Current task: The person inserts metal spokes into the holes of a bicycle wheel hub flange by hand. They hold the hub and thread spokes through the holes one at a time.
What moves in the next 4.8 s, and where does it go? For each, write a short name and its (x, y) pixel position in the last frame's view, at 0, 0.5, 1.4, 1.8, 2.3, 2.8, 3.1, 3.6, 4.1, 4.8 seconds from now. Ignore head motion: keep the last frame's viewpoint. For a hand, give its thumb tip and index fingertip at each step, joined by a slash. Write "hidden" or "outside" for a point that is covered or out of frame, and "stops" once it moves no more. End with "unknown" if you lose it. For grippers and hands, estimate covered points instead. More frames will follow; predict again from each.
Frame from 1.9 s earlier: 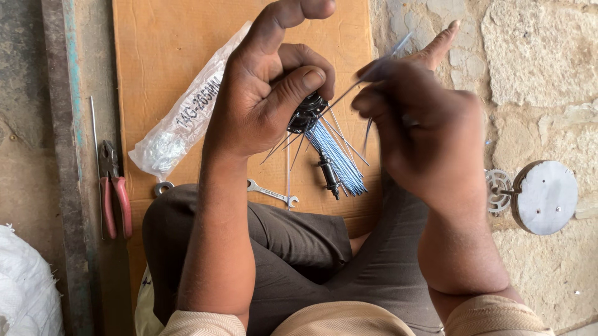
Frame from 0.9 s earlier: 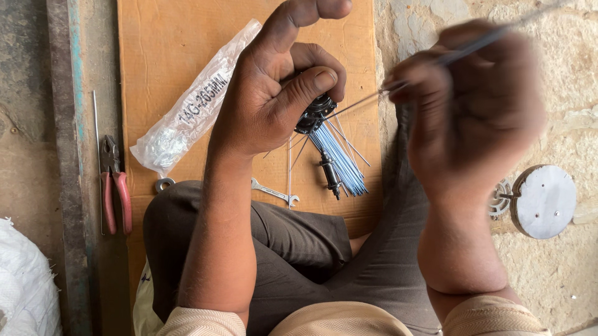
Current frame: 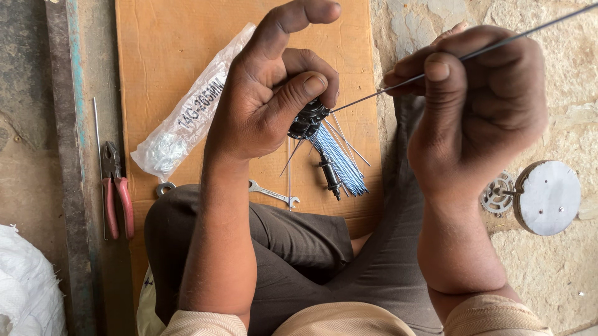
black wheel hub with spokes: (307, 119) (312, 106) (291, 104) (297, 104) (295, 105) (296, 108) (299, 110) (294, 112) (295, 111) (298, 116)
few metal spokes: hidden hidden (351, 99) (460, 73) (452, 71) (341, 66) (410, 60) (435, 56) (432, 45) (406, 61)
left hand: (326, 76)/(324, 23) (333, 73)/(327, 22) (307, 61)/(299, 15) (316, 63)/(312, 20) (313, 65)/(313, 23) (313, 66)/(307, 7) (314, 68)/(308, 16) (312, 68)/(308, 15) (312, 70)/(309, 17) (315, 72)/(318, 22)
right hand: (438, 61)/(446, 70) (345, 125)/(358, 69) (355, 114)/(352, 104) (463, 70)/(477, 54) (461, 64)/(472, 60) (351, 95)/(359, 81) (386, 68)/(409, 62) (409, 52)/(440, 51) (410, 44)/(442, 37) (368, 65)/(386, 48)

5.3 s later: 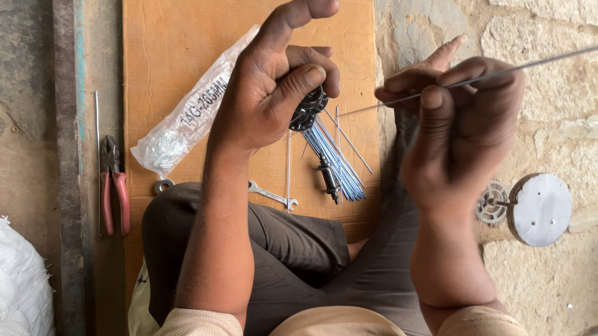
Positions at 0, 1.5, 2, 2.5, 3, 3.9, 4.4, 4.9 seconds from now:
few metal spokes: hidden (335, 133) (342, 127) (465, 92) (448, 66) (351, 81) (464, 88) (384, 65)
right hand: (427, 86)/(438, 85) (326, 138)/(339, 133) (340, 132)/(343, 126) (494, 76)/(506, 74) (439, 83)/(453, 70) (352, 89)/(363, 87) (482, 72)/(491, 81) (386, 94)/(386, 88)

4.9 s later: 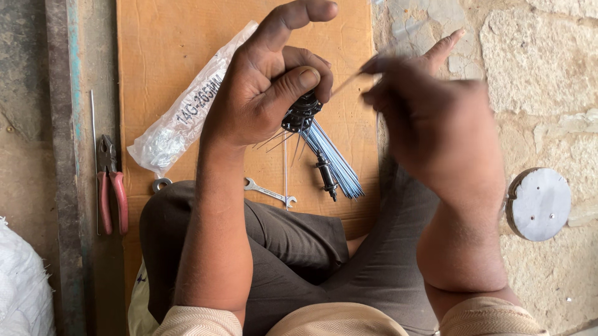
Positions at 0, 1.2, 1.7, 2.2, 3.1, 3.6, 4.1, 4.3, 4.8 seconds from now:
black wheel hub with spokes: (301, 112) (314, 103) (290, 83) (308, 45) (362, 118) (394, 160) (393, 166) (392, 185) (395, 189)
left hand: (320, 72)/(324, 16) (341, 69)/(345, 45) (297, 26)/outside (236, 36)/(257, 69) outside outside/(411, 23) outside/(430, 30) outside/(421, 6) outside/(491, 36)
right hand: (381, 87)/(381, 81) (288, 129)/(310, 83) (313, 140)/(313, 134) (379, 128)/(381, 120) (326, 170)/(327, 163) (308, 166)/(312, 165) (298, 186)/(305, 182) (311, 182)/(316, 175) (301, 183)/(320, 147)

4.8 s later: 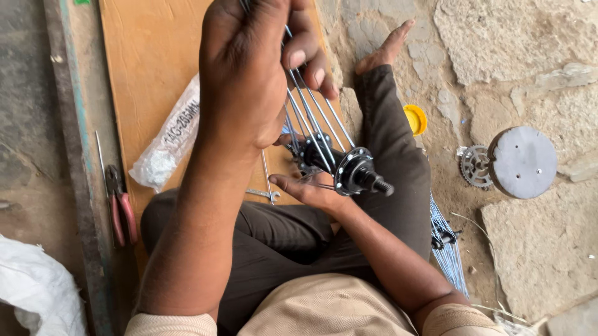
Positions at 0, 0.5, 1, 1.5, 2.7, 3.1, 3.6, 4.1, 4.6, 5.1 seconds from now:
black wheel hub with spokes: (335, 163) (303, 97) (256, 152) (246, 163) (250, 153) (256, 148) (258, 146) stops
few metal spokes: hidden hidden hidden hidden (351, 98) (335, 134) (329, 133) (324, 128) (325, 135) (328, 121)
left hand: outside/(302, 27) outside (195, 44)/(211, 65) (192, 75)/(200, 93) (184, 76)/(193, 94) (185, 76)/(198, 90) (188, 75)/(202, 92) (198, 77)/(203, 92) (195, 77)/(202, 91) (193, 75)/(204, 91)
right hand: (278, 181)/(291, 148) (292, 170)/(294, 161) (296, 222)/(289, 220) (338, 162)/(344, 159) (373, 84)/(373, 70) (346, 131)/(362, 121) (340, 132)/(365, 112) (323, 124)/(343, 125) (321, 128)/(340, 128) (324, 116)/(342, 113)

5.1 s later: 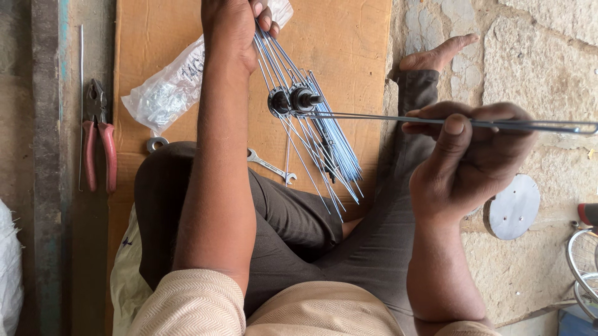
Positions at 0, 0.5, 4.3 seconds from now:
right hand: (458, 117)/(475, 120) (451, 115)/(474, 110) (331, 109)/(334, 107)

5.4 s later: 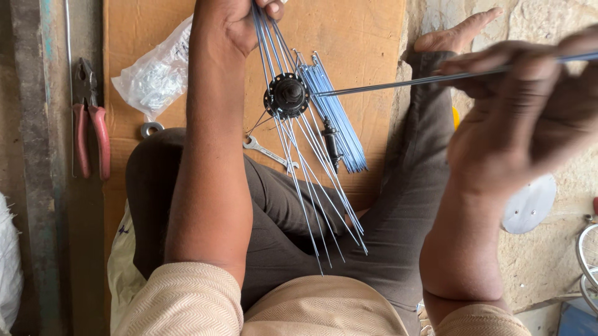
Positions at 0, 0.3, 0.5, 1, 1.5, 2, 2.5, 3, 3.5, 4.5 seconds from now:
few metal spokes: (458, 77) (464, 74) (479, 65) (331, 59) (386, 120) (473, 91) (464, 72) (462, 39) (433, 53) hidden
right hand: (548, 66)/(550, 44) (513, 59)/(535, 45) (525, 60)/(569, 33) (365, 91)/(360, 57) (385, 130)/(353, 63) (504, 72)/(521, 64) (459, 67)/(478, 66) (446, 31)/(474, 28) (406, 55)/(408, 54) (344, 96)/(350, 86)

